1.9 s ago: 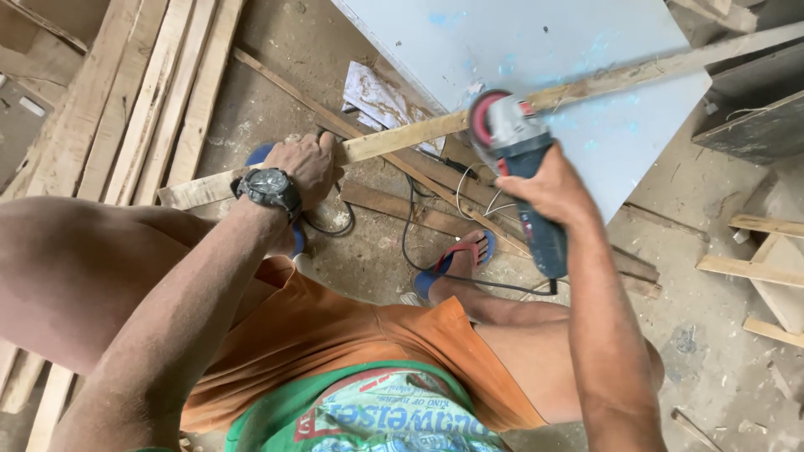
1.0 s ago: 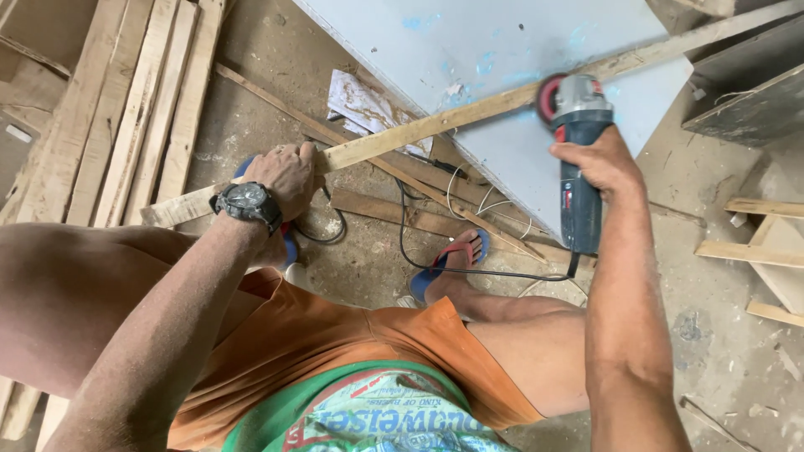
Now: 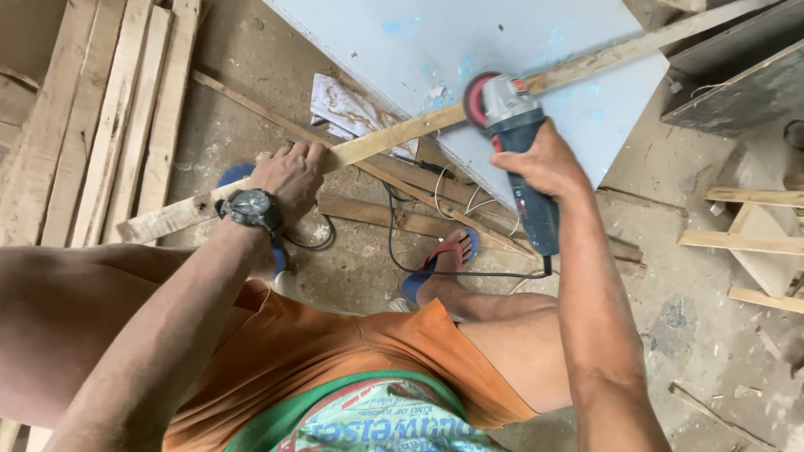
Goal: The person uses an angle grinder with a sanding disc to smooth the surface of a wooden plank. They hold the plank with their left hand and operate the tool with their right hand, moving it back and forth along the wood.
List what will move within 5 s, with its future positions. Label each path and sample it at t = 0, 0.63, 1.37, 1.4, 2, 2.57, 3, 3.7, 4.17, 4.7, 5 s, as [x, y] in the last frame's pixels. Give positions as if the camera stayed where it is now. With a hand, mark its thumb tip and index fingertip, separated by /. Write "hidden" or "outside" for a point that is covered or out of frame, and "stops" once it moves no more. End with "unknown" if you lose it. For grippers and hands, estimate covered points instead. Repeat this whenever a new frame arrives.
blue angle grinder with red sanding disc: [521, 153] [526, 127] [475, 140] [480, 136] [502, 132] [513, 137] [542, 133] [510, 135] [532, 129] [452, 142] [461, 134]
long narrow wooden plank: [433, 122] [380, 121] [375, 122] [374, 122] [368, 124] [369, 123] [373, 124] [374, 119] [382, 116] [349, 130] [348, 127]
left hand: [318, 179]/[311, 164] [262, 199]/[249, 172] [298, 177]/[281, 161] [294, 178]/[277, 162] [275, 177]/[263, 165] [272, 182]/[263, 165] [280, 176]/[266, 166] [266, 176]/[263, 165] [316, 171]/[301, 145] [252, 197]/[231, 178] [295, 170]/[279, 163]
right hand: [481, 158]/[513, 138] [495, 125]/[514, 112] [447, 152]/[465, 124] [453, 148]/[468, 121] [467, 140]/[483, 118] [483, 137]/[500, 120] [515, 133]/[529, 114] [484, 141]/[494, 123] [505, 130]/[522, 117] [413, 155]/[447, 122] [426, 147]/[455, 110]

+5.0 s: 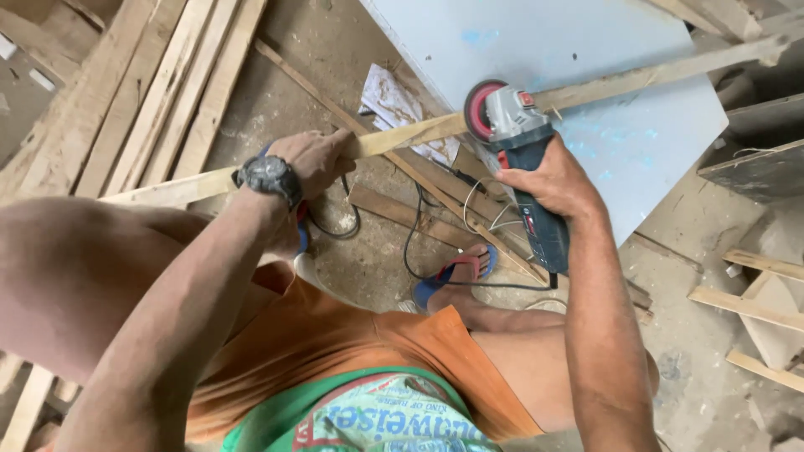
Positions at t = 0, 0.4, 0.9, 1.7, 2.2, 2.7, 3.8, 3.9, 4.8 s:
blue angle grinder with red sanding disc: [528, 163] [605, 159] [533, 173] [588, 164] [571, 173] [528, 177] [552, 157] [570, 149] [600, 150]
long narrow wooden plank: [415, 133] [420, 130] [419, 132] [422, 131] [423, 130] [425, 131] [430, 127] [428, 127] [439, 125]
left hand: [354, 166]/[338, 155] [349, 162]/[340, 153] [350, 169]/[338, 152] [351, 167]/[341, 151] [351, 165]/[335, 150] [351, 163]/[332, 151] [346, 159]/[332, 146] [348, 159]/[330, 148] [362, 162]/[359, 131]
right hand: [491, 169]/[525, 138] [577, 152]/[589, 146] [498, 187]/[516, 158] [551, 163]/[578, 151] [540, 174]/[556, 161] [487, 186]/[523, 154] [522, 166]/[537, 123] [539, 155]/[557, 121] [570, 146]/[587, 131]

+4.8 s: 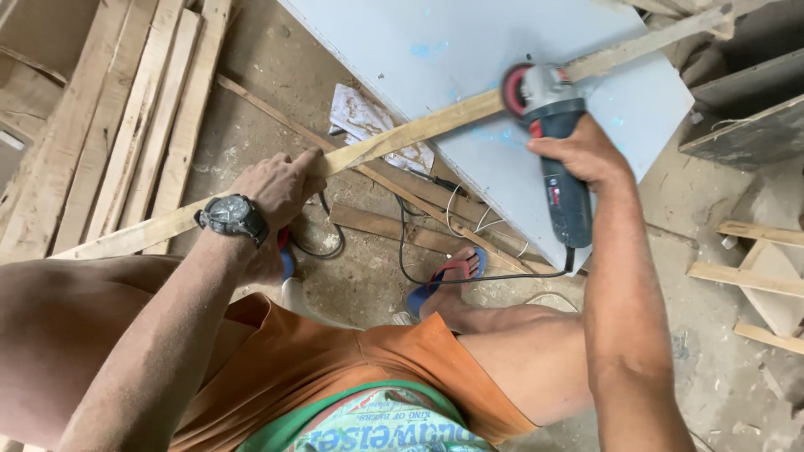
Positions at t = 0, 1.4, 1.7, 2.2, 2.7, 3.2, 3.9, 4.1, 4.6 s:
blue angle grinder with red sanding disc: [558, 144] [472, 200] [471, 171] [538, 147] [505, 157] [509, 149] [545, 118] [550, 115] [442, 164]
long narrow wooden plank: [396, 138] [341, 154] stops
left hand: [323, 184]/[318, 153] [246, 210]/[238, 196] [273, 204]/[248, 188] [266, 194]/[258, 188] [275, 202]/[256, 188] [272, 202]/[254, 186] [261, 190]/[257, 186] [258, 188]/[256, 186] [267, 203]/[256, 187]
right hand: [527, 144]/[543, 127] [434, 213]/[471, 175] [431, 191]/[461, 155] [508, 148]/[523, 124] [474, 162]/[488, 141] [476, 154]/[492, 128] [513, 117]/[526, 107] [515, 113]/[529, 102] [402, 185]/[434, 136]

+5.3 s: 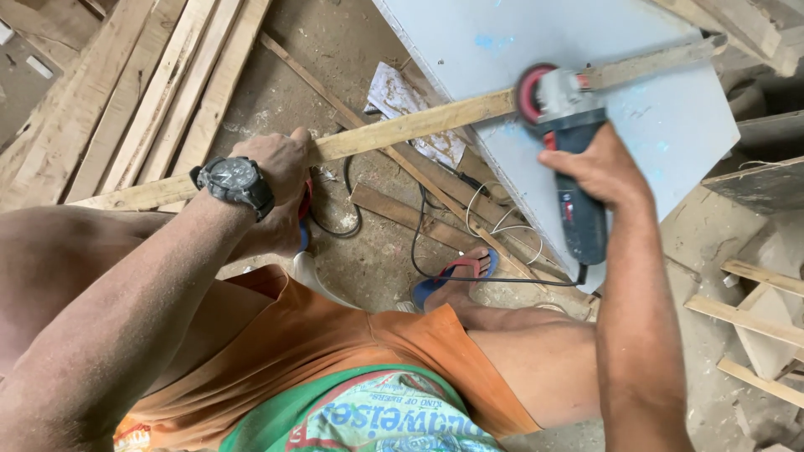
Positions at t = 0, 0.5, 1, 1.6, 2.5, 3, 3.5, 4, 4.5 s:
blue angle grinder with red sanding disc: [573, 153] [554, 159] [622, 148] [512, 179] [557, 171] [548, 176] [619, 149] [537, 160] [593, 148]
long narrow wooden plank: [389, 132] [377, 138] [398, 130] [395, 129] [408, 126] [387, 133] [385, 134] stops
left hand: [298, 178]/[294, 156] [310, 173]/[301, 155] [326, 160]/[310, 156] [348, 165]/[339, 136] [358, 160]/[337, 143] [330, 170]/[296, 155] [328, 168]/[299, 154] stops
right hand: [540, 151]/[562, 132] [519, 156]/[538, 130] [590, 139]/[607, 130] [474, 198]/[508, 156] [513, 178]/[551, 150] [502, 180]/[543, 151] [591, 139]/[608, 129] [501, 169]/[530, 130] [560, 142]/[578, 129]

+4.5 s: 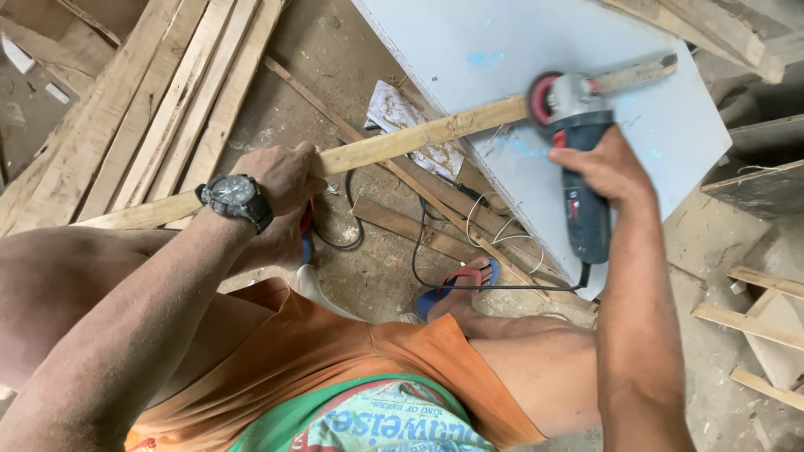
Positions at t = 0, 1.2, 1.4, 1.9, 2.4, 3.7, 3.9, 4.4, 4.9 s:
blue angle grinder with red sanding disc: [583, 157] [508, 174] [536, 162] [599, 145] [581, 153] [585, 147] [574, 155] [643, 125] [664, 191]
long narrow wooden plank: [377, 148] [361, 152] [356, 153] [360, 151] [362, 151] [368, 140] [369, 140] [373, 137] [349, 86]
left hand: [328, 187]/[305, 170] [307, 192]/[294, 168] [302, 192]/[283, 170] [299, 185]/[289, 168] [299, 188]/[279, 177] [313, 181]/[289, 169] [312, 181]/[288, 169] [316, 179]/[287, 163] [305, 132]/[279, 131]
right hand: [551, 152]/[568, 139] [468, 179]/[508, 146] [504, 161]/[518, 142] [571, 138]/[589, 123] [552, 150]/[573, 108] [538, 145]/[579, 128] [531, 157]/[572, 134] [610, 114]/[631, 108] [636, 188]/[648, 173]

